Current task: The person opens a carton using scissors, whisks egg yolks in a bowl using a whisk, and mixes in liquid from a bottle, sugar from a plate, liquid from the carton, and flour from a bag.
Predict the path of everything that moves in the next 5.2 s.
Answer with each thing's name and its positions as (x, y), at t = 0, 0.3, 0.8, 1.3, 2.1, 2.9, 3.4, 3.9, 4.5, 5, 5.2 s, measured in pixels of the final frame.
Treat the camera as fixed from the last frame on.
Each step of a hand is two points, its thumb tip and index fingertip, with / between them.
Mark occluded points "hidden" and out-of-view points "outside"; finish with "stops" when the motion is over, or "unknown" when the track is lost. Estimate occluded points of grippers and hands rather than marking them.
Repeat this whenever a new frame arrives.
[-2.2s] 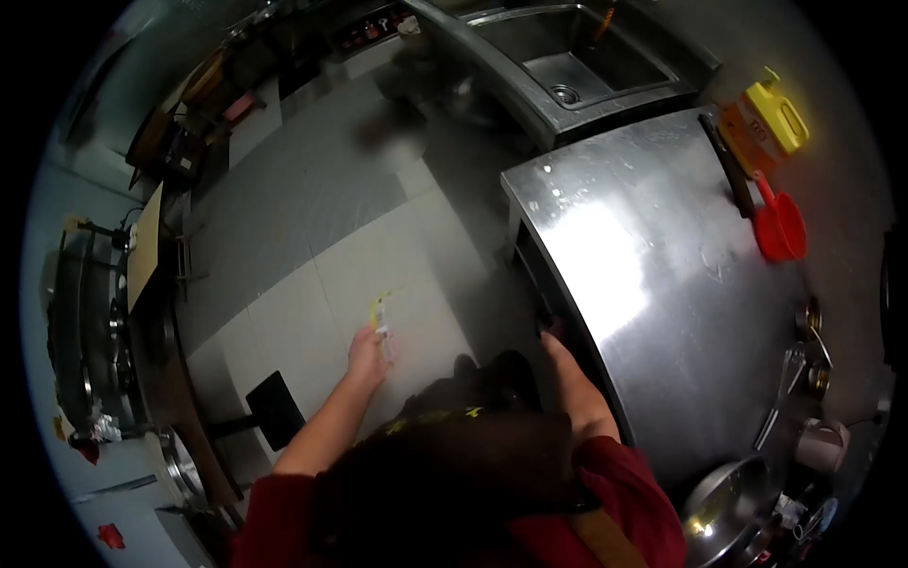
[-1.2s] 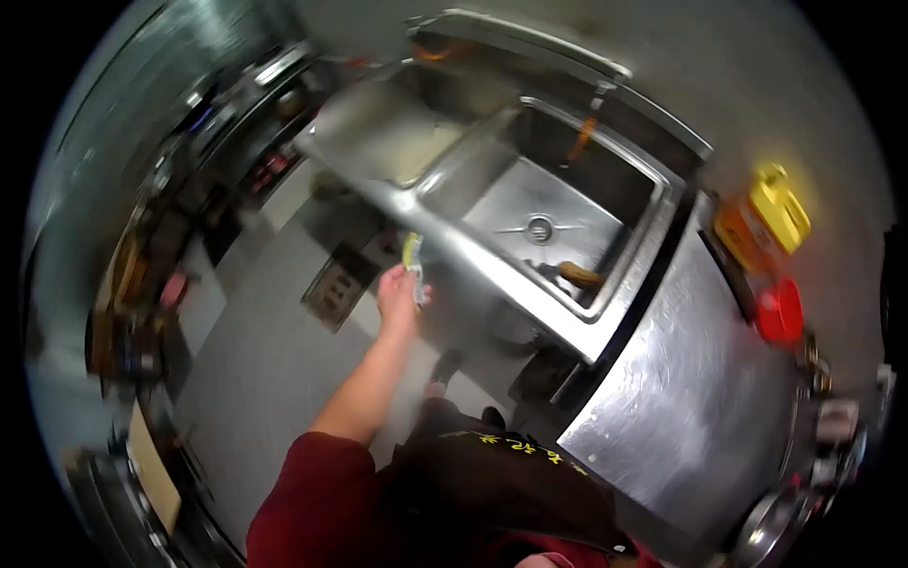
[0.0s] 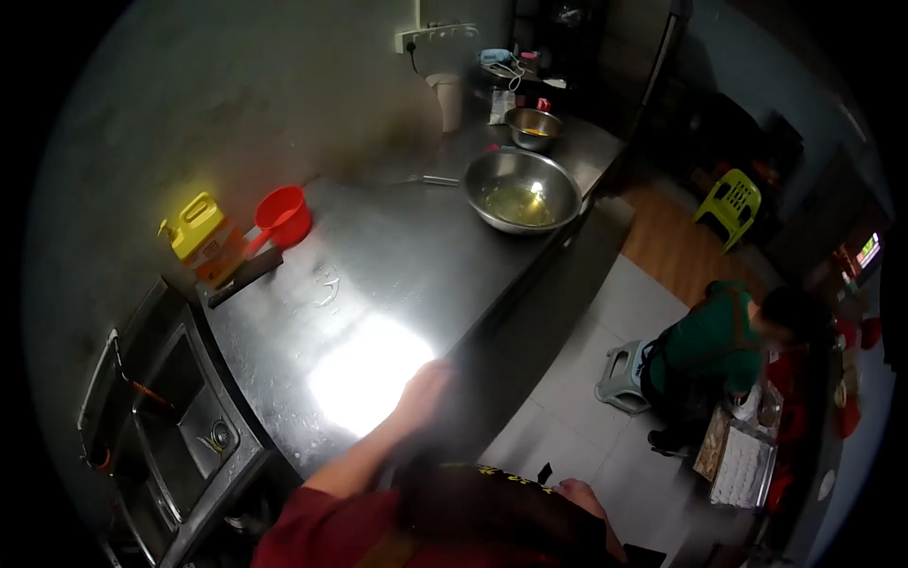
steel bowl of egg yolks: (532, 128) (532, 128) (532, 128) (536, 125) (545, 102) (526, 132) stops
steel wire whisk: (428, 180) (428, 180) (428, 180) (420, 171) (512, 100) (543, 109) stops
left hand: (444, 376)/(451, 371) (463, 253)/(458, 251) (469, 185)/(447, 184) (448, 169)/(436, 181) (518, 95)/(516, 95) (540, 142)/(529, 149) stops
right hand: (553, 489)/(558, 488) (568, 396)/(570, 392) (618, 248)/(616, 250) (559, 126)/(562, 133) (553, 110)/(548, 93) (544, 112)/(540, 110) (538, 117)/(535, 118) (546, 114)/(545, 114) stops

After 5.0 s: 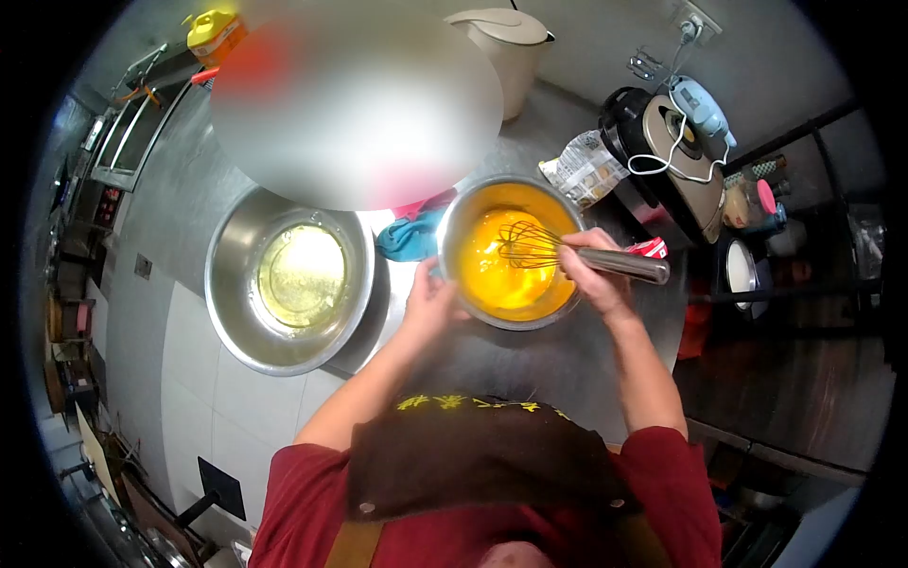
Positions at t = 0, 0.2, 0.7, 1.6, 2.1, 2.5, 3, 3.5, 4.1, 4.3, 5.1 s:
steel wire whisk: (576, 256) (587, 252) (558, 245) (564, 253) (560, 273) (589, 246) (550, 266) (592, 249) (575, 259) (569, 247) (587, 263)
right hand: (563, 252)/(567, 246) (577, 248)/(580, 243) (538, 241)/(540, 235) (548, 251)/(546, 256) (546, 276)/(546, 276) (581, 239)/(577, 246) (529, 269)/(529, 266) (577, 242)/(576, 245) (558, 255)/(560, 257) (555, 243)/(555, 244) (572, 259)/(573, 259)

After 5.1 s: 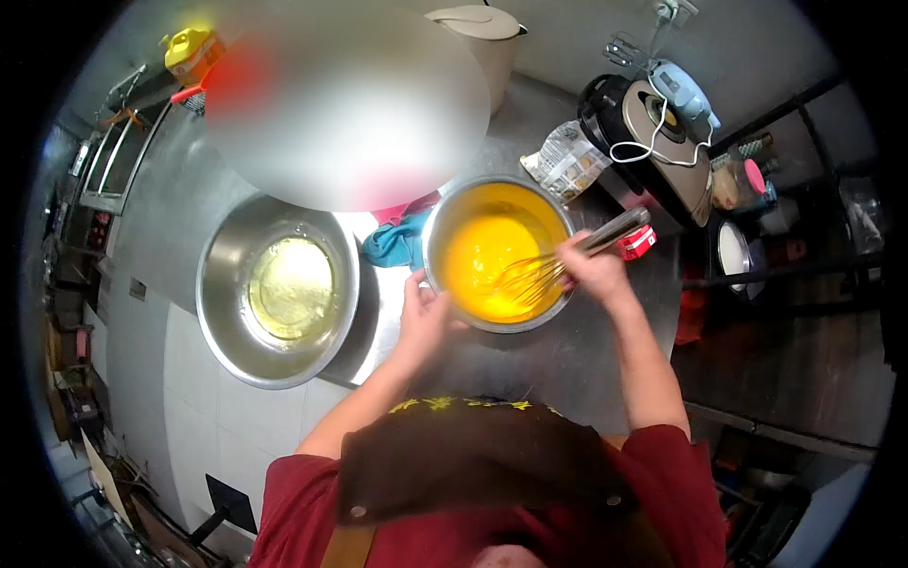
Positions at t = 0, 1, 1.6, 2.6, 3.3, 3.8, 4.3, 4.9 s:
steel bowl of egg yolks: (501, 254) (504, 254) (505, 257) (388, 386) (151, 448) (115, 427) (75, 372) (61, 324)
steel wire whisk: (573, 256) (561, 243) (556, 259) (475, 395) (147, 441) (93, 396) (68, 365) (72, 317)
left hand: (450, 293)/(430, 270) (451, 294)/(434, 272) (456, 294)/(448, 286) (359, 433)/(361, 423) (174, 481)/(172, 473) (129, 450)/(130, 446) (81, 395)/(83, 394) (62, 338)/(64, 337)
right hand: (557, 253)/(559, 253) (549, 237)/(552, 244) (538, 257)/(541, 255) (471, 387)/(464, 375) (149, 455)/(146, 447) (94, 404)/(97, 401) (71, 371)/(64, 359) (76, 295)/(75, 292)

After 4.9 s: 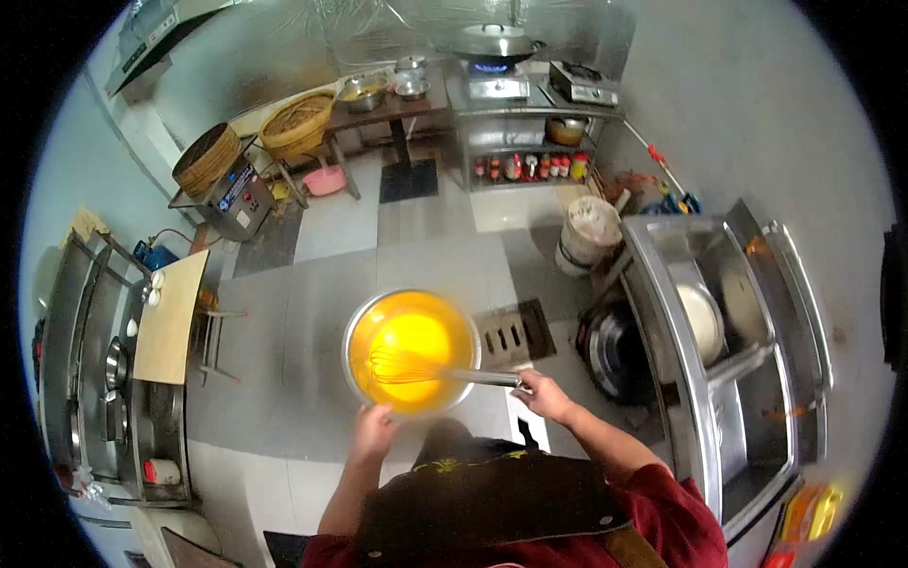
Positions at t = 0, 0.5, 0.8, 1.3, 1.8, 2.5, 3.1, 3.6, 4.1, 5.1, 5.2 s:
steel bowl of egg yolks: (411, 352) (457, 181) (481, 161) (499, 140) (497, 173) (486, 194) (499, 192) (506, 181) stops
steel wire whisk: (445, 373) (475, 197) (500, 176) (513, 150) (512, 183) (501, 197) (514, 194) (516, 181) stops
glass oil dispenser with flip lid: (531, 166) (531, 166) hidden hidden hidden (531, 168) (539, 164) (527, 153) (516, 150) (508, 153) (508, 153)
left hand: (391, 404)/(390, 389) (432, 200)/(433, 200) (463, 170)/(462, 172) (478, 139)/(476, 142) (480, 173)/(478, 175) (475, 201)/(475, 203) (486, 200)/(484, 202) (495, 189)/(495, 191) stops
right hand: (512, 394)/(511, 374) (571, 260)/(576, 262) (576, 199)/(581, 190) (615, 126)/(592, 119) (545, 170)/(548, 173) (529, 173)/(532, 173) (552, 163)/(552, 170) (535, 152)/(542, 157) (517, 148)/(526, 151) (507, 155)/(517, 156) (508, 158)/(518, 157)

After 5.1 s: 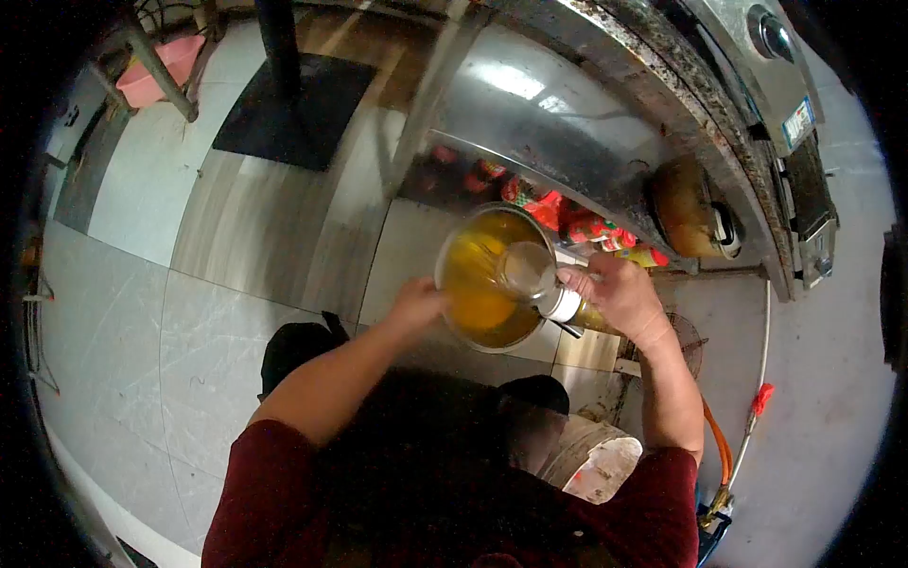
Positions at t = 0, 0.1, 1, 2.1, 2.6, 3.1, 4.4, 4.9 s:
steel bowl of egg yolks: (495, 277) (494, 275) (485, 263) (470, 270) (431, 285) (463, 303) hidden hidden
steel wire whisk: (516, 284) (510, 279) (506, 274) (498, 281) (471, 296) (523, 310) hidden hidden
glass oil dispenser with flip lid: (582, 311) (582, 316) (584, 304) (605, 271) (569, 220) (611, 212) hidden hidden
left hand: (450, 300)/(449, 290) (452, 297)/(449, 285) (444, 285)/(443, 276) (435, 287)/(430, 283) (386, 316)/(387, 311) (397, 330)/(392, 318) unknown
right hand: (564, 273)/(591, 283) (561, 285)/(590, 291) (568, 283)/(587, 283) (622, 280)/(617, 282) (566, 211)/(562, 215) (638, 337)/(591, 311) unknown

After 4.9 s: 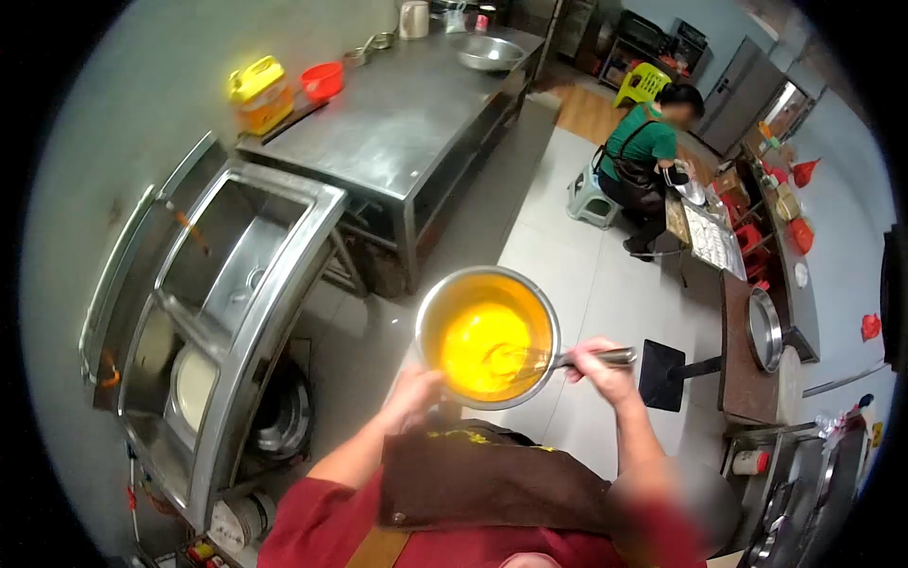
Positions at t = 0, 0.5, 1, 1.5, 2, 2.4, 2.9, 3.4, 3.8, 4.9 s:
steel bowl of egg yolks: (487, 337) (554, 177) (563, 90) (560, 48) (505, 34) (476, 36) stops
steel wire whisk: (560, 361) (588, 173) (590, 97) (583, 54) (519, 39) (484, 38) (477, 31) stops
left hand: (443, 376)/(448, 365) (521, 185)/(523, 182) (549, 89)/(549, 90) (551, 50)/(550, 50) (515, 36)/(512, 38) (490, 37)/(487, 39) (508, 39)/(506, 48) (516, 40)/(516, 46) (513, 39)/(515, 43) (525, 1)/outside
right hand: (577, 354)/(572, 356) (597, 167)/(595, 166) (600, 86)/(597, 89) (593, 45)/(591, 47) (537, 31)/(531, 24) (526, 20)/(527, 23) outside outside outside outside

